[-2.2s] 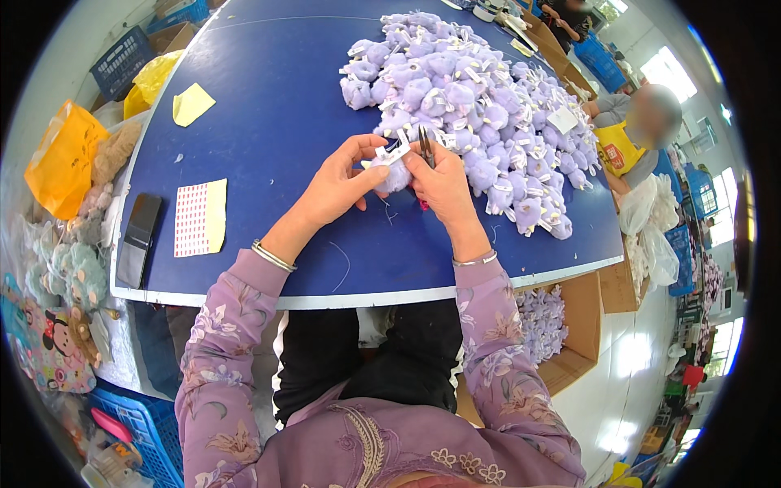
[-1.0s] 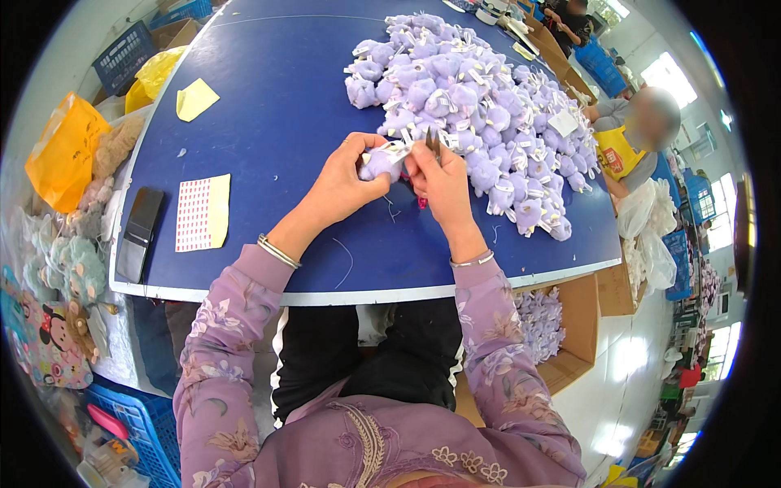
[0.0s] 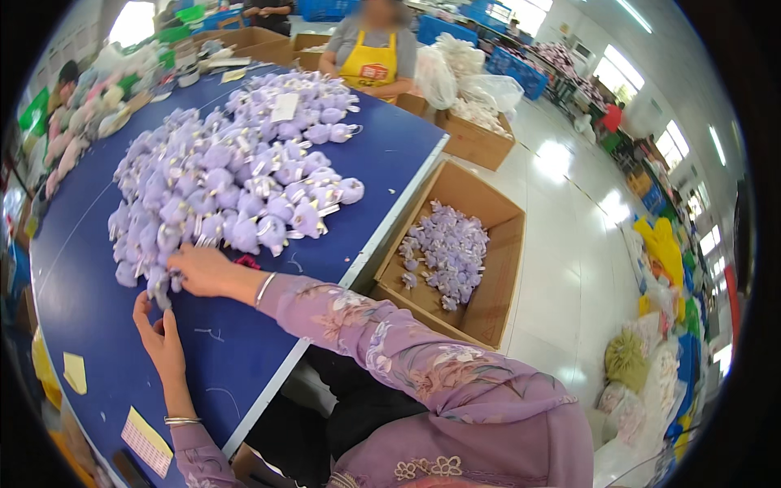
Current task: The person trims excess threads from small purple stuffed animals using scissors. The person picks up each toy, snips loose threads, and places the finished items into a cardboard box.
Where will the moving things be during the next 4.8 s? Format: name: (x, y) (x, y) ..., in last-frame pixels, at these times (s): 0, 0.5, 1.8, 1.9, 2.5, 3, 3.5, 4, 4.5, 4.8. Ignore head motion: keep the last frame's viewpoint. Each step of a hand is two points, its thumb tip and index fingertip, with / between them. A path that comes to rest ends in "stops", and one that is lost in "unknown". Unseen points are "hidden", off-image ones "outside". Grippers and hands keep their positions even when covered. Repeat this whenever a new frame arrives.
thread snips with pink cord: hidden hidden hidden (186, 267) (181, 269) (178, 264) (183, 275) (183, 295) (182, 290) (179, 284)
small purple plush toy: (159, 287) (164, 283) (164, 327) (161, 336) (168, 390) stops
small purple plush toy: hidden hidden (177, 282) (171, 286) (171, 291) (168, 297) (166, 308) (169, 322) (178, 323) (182, 323)
small purple plush toy: hidden hidden hidden hidden (157, 328) (179, 331) (200, 328) stops
left hand: (165, 312)/(148, 291) (171, 288)/(152, 264) (188, 327)/(164, 317) (185, 335)/(162, 323) (168, 325)/(163, 320) (192, 331)/(170, 314) (177, 320)/(156, 297) (165, 329)/(163, 301) (184, 327)/(175, 301) (187, 337)/(181, 303)
right hand: (186, 282)/(174, 268) (172, 262)/(187, 265) (177, 289)/(178, 273) (176, 288)/(177, 274) (172, 297)/(168, 285) (175, 292)/(166, 283) (176, 304)/(174, 288) (181, 317)/(167, 306) (174, 311)/(183, 307) (168, 298)/(185, 305)

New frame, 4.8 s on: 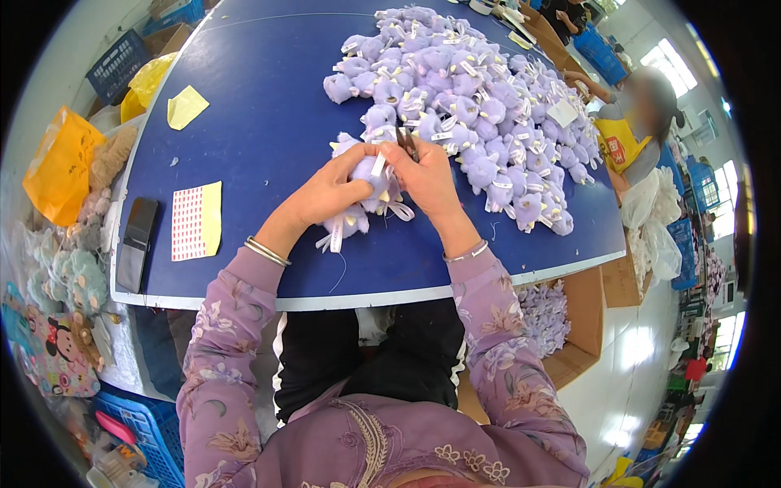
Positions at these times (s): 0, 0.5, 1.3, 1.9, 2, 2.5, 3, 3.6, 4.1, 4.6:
thread snips with pink cord: (408, 145) (413, 142) (405, 142) (400, 142) (396, 144) (404, 150) (419, 145) (412, 154) (410, 151) (421, 137)
small purple plush toy: (371, 173) (365, 167) (443, 111) hidden hidden hidden hidden hidden hidden hidden
small purple plush toy: (345, 144) (345, 144) (345, 144) (353, 152) (358, 152) (366, 146) (370, 150) (370, 147) (376, 157) (380, 147)
left hand: (365, 187)/(384, 158) (354, 176)/(377, 143) (343, 133)/(352, 112) (359, 171)/(358, 133) (364, 169)/(363, 129) (375, 165)/(373, 131) (376, 176)/(374, 124) (375, 166)/(374, 132) (378, 179)/(371, 135) (376, 163)/(374, 150)
right hand: (387, 145)/(388, 164) (393, 145)/(390, 154) (479, 119)/(467, 132) (384, 145)/(385, 152) (379, 152)/(382, 152) (380, 164)/(382, 143) (392, 153)/(395, 149) (392, 157)/(393, 147) (394, 160)/(397, 154) (403, 154)/(401, 148)

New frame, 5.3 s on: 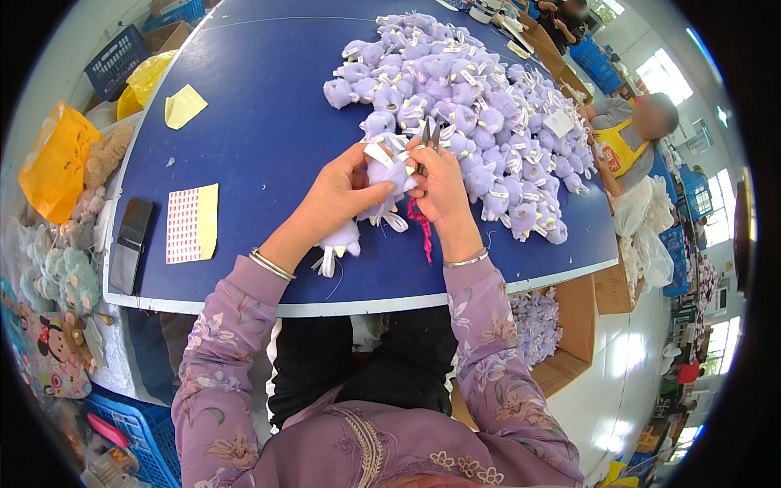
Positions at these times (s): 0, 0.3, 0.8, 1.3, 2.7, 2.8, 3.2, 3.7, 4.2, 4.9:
thread snips with pink cord: (431, 138) (411, 144) (427, 140) (442, 137) (436, 152) (437, 151) (414, 151) (416, 152) (420, 150) (429, 147)
small purple plush toy: (379, 209) (379, 209) (379, 209) (375, 184) (370, 165) (370, 165) (365, 171) (382, 155) (383, 154) (372, 153)
small purple plush toy: (387, 168) (375, 157) (465, 128) hidden hidden hidden hidden hidden hidden hidden
left hand: (390, 185)/(387, 159) (377, 167)/(375, 147) (368, 154)/(371, 129) (383, 199)/(385, 163) (359, 141)/(371, 148) (358, 140)/(372, 146) (355, 157)/(373, 160) (364, 150)/(379, 143) (368, 159)/(361, 125) (348, 138)/(359, 148)
right hand: (416, 147)/(412, 147) (397, 149)/(396, 156) (493, 139)/(470, 143) (428, 138)/(414, 149) (408, 158)/(402, 157) (409, 159)/(404, 158) (393, 158)/(392, 160) (393, 164)/(397, 154) (398, 163)/(398, 158) (407, 156)/(395, 148)

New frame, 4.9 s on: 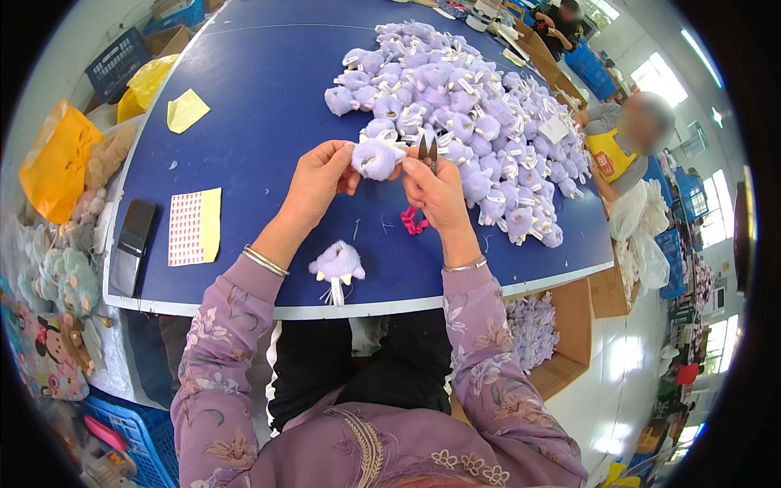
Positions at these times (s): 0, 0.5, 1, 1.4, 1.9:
thread snips with pink cord: (428, 154) (417, 159) (455, 185) hidden hidden
small purple plush toy: (337, 261) (337, 261) (337, 261) (353, 208) (394, 161)
small purple plush toy: (376, 159) (380, 160) (667, 239) hidden hidden
left hand: (350, 144)/(360, 154) (356, 150)/(361, 148) (326, 129)/(337, 128) (330, 129)/(346, 137) (380, 177)/(376, 161)
right hand: (407, 163)/(395, 155) (400, 168)/(398, 166) (444, 210)/(417, 159) (348, 224)/(349, 200) (371, 178)/(396, 149)

